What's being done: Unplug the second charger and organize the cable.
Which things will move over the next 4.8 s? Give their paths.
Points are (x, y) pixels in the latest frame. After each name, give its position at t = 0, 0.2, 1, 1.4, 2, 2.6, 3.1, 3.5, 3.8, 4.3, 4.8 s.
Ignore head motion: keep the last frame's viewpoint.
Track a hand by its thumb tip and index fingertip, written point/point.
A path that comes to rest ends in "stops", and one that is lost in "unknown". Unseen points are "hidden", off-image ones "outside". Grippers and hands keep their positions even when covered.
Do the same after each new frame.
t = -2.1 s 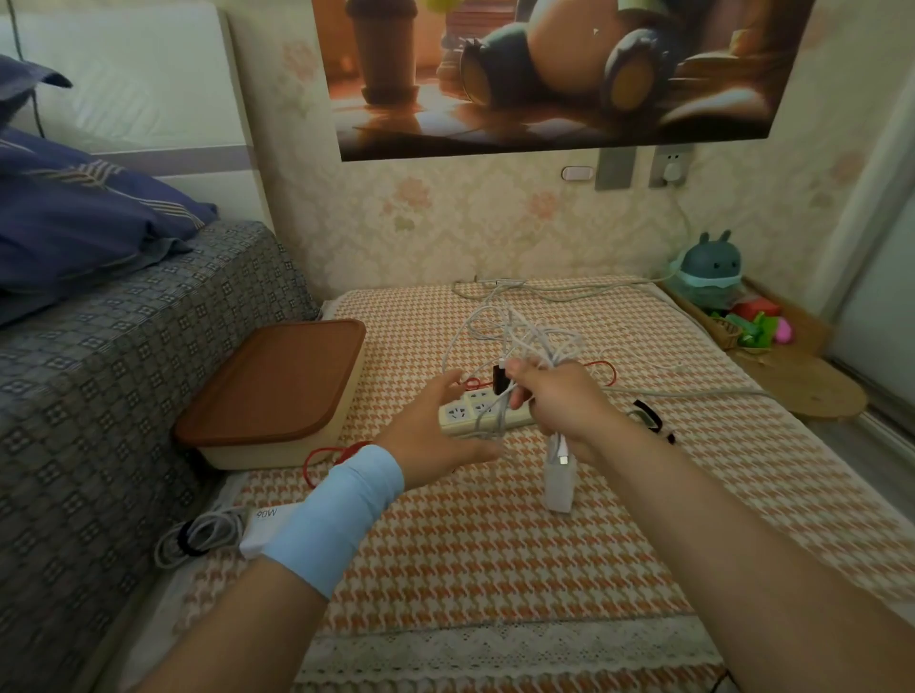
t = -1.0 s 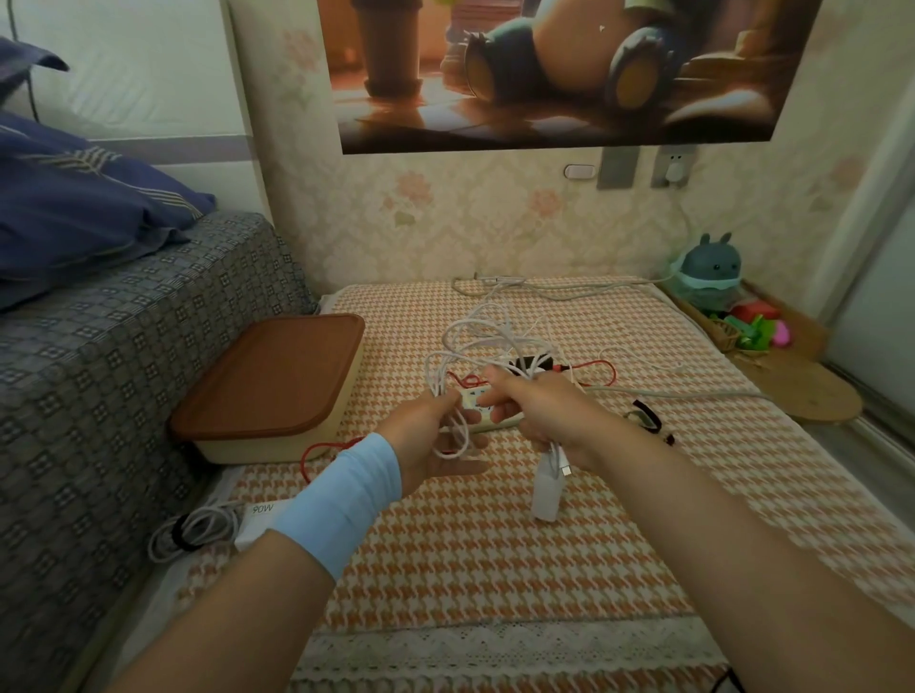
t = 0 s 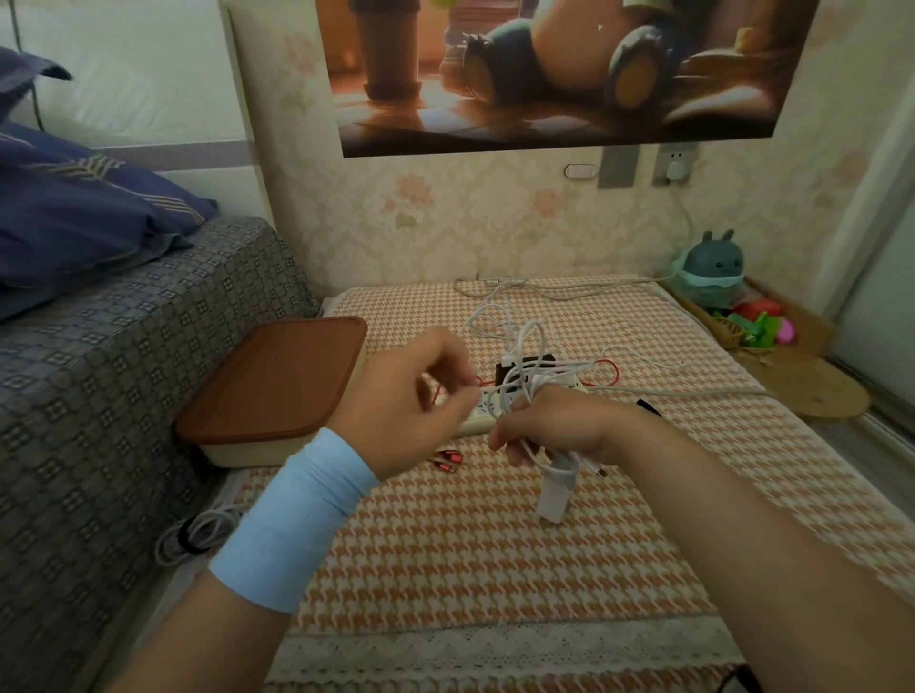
large white charger with cable: (556, 483) (550, 499) (545, 475) (531, 477) (520, 492) (435, 467) (467, 488) (470, 491) (482, 495) (500, 488) (525, 481)
left hand: (479, 390)/(473, 379) (526, 442)/(584, 417) (483, 453)/(479, 440) (471, 382)/(470, 411) (503, 402)/(491, 397) (477, 401)/(475, 400) (523, 468)/(534, 416) (524, 465)/(513, 457) (535, 453)/(536, 458) (545, 438)/(524, 440) (567, 423)/(553, 431)
right hand: (490, 441)/(506, 460) (501, 451)/(488, 431) (491, 433)/(483, 438) (488, 402)/(486, 424) (463, 419)/(454, 444) (506, 360)/(491, 350) (467, 378)/(499, 410) (485, 371)/(498, 395) (483, 374)/(517, 411) (524, 362)/(551, 396) (584, 358)/(590, 391)

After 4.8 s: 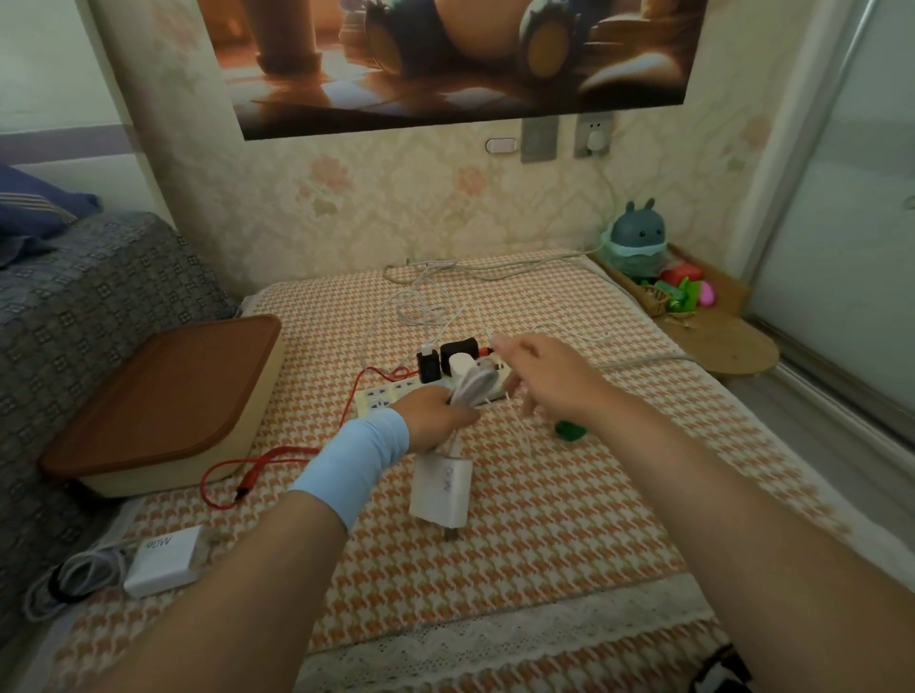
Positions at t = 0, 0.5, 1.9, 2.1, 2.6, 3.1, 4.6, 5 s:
large white charger with cable: (443, 474) (457, 445) (420, 438) (439, 431) (464, 436) (437, 442) (386, 470) (344, 499)
black velcro strap: hidden hidden hidden (518, 401) (592, 417) (547, 402) (443, 436) (395, 430)
bunch of green and black velcro straps: (570, 427) (573, 414) (481, 405) (477, 387) (489, 397) (491, 417) stops
left hand: (482, 409)/(471, 419) (454, 386)/(452, 408) (435, 376)/(428, 372) (450, 366)/(439, 360) (469, 367)/(459, 362) (472, 372)/(480, 373) (413, 395)/(408, 400) (349, 420)/(349, 430)
right hand: (491, 341)/(504, 374) (580, 408)/(570, 406) (478, 412)/(469, 388) (501, 384)/(499, 393) (592, 363)/(582, 370) (525, 351)/(514, 348) (427, 399)/(424, 425) (376, 400)/(364, 409)

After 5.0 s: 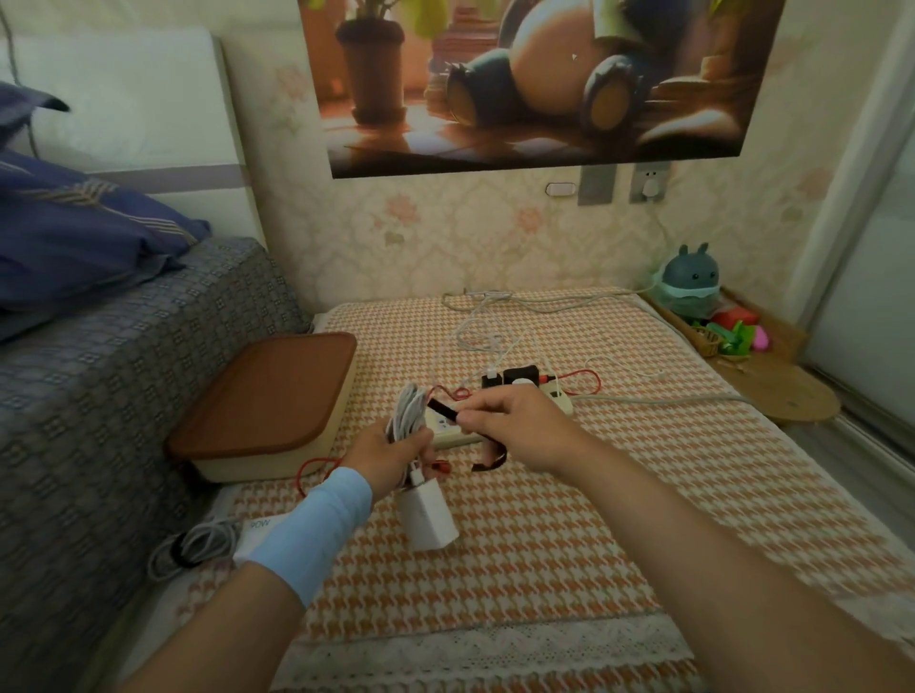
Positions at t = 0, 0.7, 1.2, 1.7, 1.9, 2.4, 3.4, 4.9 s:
large white charger with cable: (422, 500) (432, 510) (408, 496) (430, 503) (438, 500) (444, 521) (421, 531) (438, 523)
black velcro strap: (479, 440) (430, 418) (440, 431) (451, 464) (459, 463) (467, 451) hidden (466, 448)
left hand: (430, 430)/(428, 439) (463, 433)/(470, 436) (405, 394)/(428, 435) (451, 423)/(450, 454) (456, 429)/(454, 443) (448, 415)/(443, 456) (425, 434)/(436, 453) (456, 425)/(464, 430)
right hand: (463, 412)/(453, 420) (441, 415)/(481, 427) (466, 447)/(462, 461) (493, 444)/(467, 460) (484, 409)/(471, 434) (471, 417)/(469, 408) (429, 455)/(433, 458) (465, 431)/(462, 452)

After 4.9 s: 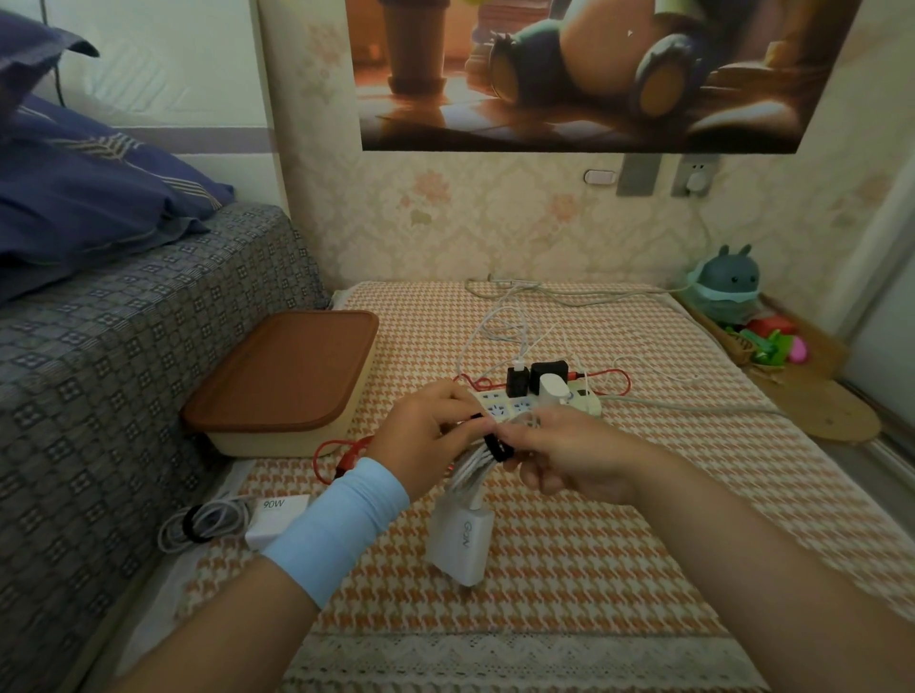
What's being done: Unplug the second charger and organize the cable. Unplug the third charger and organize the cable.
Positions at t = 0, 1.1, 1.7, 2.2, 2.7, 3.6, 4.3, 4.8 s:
large white charger with cable: (462, 522) (458, 511) (459, 508) (461, 508) (457, 506) (415, 563) (389, 568) (389, 568)
box with brown lid: (286, 377) (286, 377) (286, 377) (286, 377) (286, 377) (286, 377) (288, 371) (314, 341)
black velcro strap: (496, 444) hidden hidden (474, 430) (458, 418) (373, 487) stops
left hand: (487, 419)/(495, 425) (495, 437)/(483, 442) (480, 432)/(476, 408) (467, 434)/(463, 405) (448, 428)/(438, 391) (283, 485)/(297, 472) (272, 436)/(274, 401) (296, 407)/(304, 376)
right hand: (496, 427)/(490, 448) (482, 457)/(487, 418) (473, 441)/(474, 386) (478, 429)/(473, 406) (447, 488)/(452, 433) (363, 556)/(370, 461) (316, 427)/(318, 394) (355, 385)/(357, 356)

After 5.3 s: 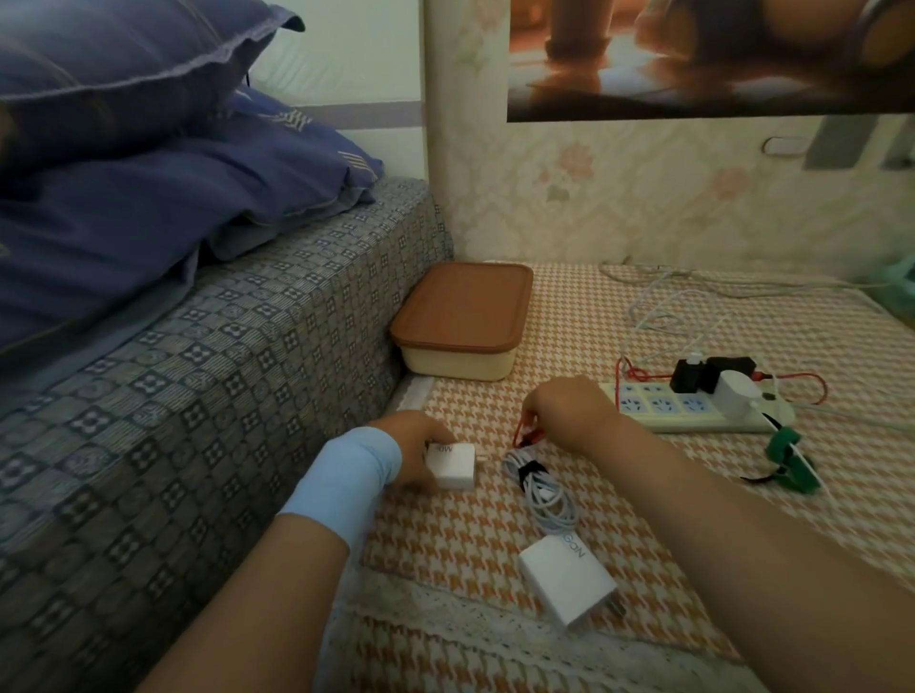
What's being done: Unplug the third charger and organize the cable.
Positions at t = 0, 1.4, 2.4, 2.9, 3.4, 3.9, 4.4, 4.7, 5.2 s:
large white charger with cable: (562, 557) (501, 480) (459, 435) (451, 430) stops
white 90W charger with coiled cable: (446, 466) (452, 393) stops
black charger with white cable: (688, 374) (688, 374) (688, 374) (688, 374) (694, 369) (699, 367) (731, 322) (708, 408) (725, 514)
red multi-head cable: (529, 433) (608, 426) stops
left hand: (439, 487)/(452, 435) (463, 465)/(486, 427) (439, 415)/(438, 381) (644, 389)/(651, 362) (699, 366)/(689, 357) (700, 360)/(696, 366) (740, 306)/(741, 310) (731, 387)/(720, 368) (681, 449)/(688, 470)
right hand: (544, 418)/(530, 423) (513, 517)/(494, 425) (499, 436)/(494, 406) (710, 391)/(693, 382) (708, 394)/(715, 342) (717, 397)/(716, 353) (715, 398)/(713, 347) (740, 384)/(721, 342) (710, 426)/(740, 463)

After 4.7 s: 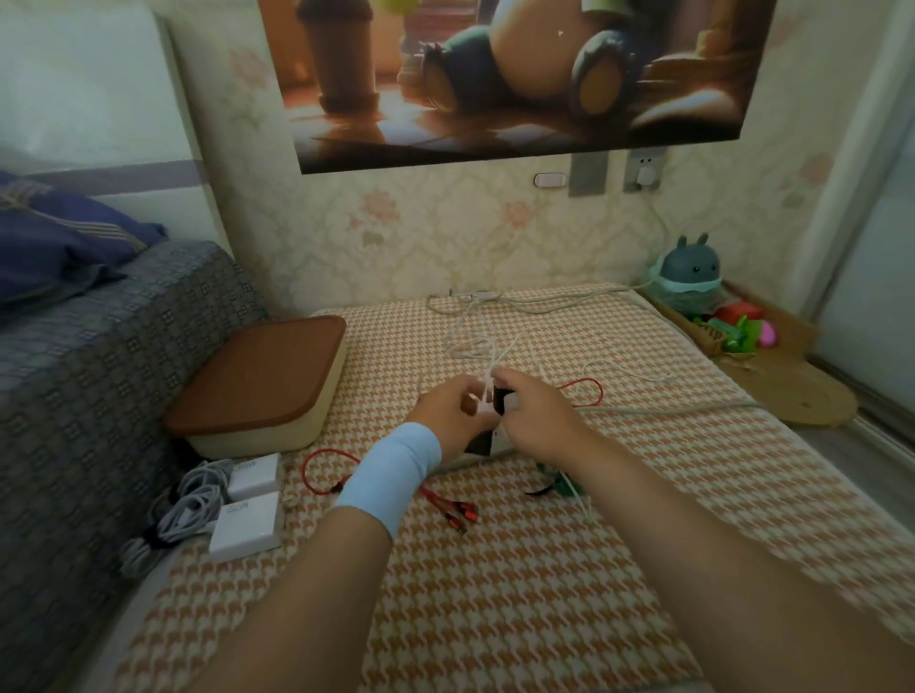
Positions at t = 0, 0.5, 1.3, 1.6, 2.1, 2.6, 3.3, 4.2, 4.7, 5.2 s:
bunch of green and black velcro straps: (560, 483) (560, 483) (560, 483) (560, 483) (560, 483) (560, 483) hidden (626, 427) (617, 455) (602, 453)
black charger with white cable: (480, 439) (477, 556) (561, 680) (609, 675) outside outside outside outside stops
left hand: (497, 414)/(488, 397) (444, 493)/(457, 511) (451, 560)/(470, 559) (427, 460)/(430, 498) (411, 519)/(438, 526) (371, 423)/(373, 430) (419, 453)/(443, 437) (559, 435)/(562, 420) (516, 405)/(520, 394) (436, 484)/(420, 458)
right hand: (507, 407)/(492, 370) (456, 467)/(483, 498) (444, 455)/(456, 431) (439, 546)/(421, 502) (447, 478)/(420, 449) (441, 447)/(436, 449) (485, 435)/(448, 445) (636, 423)/(630, 423) (653, 446)/(646, 403) (480, 465)/(466, 460)

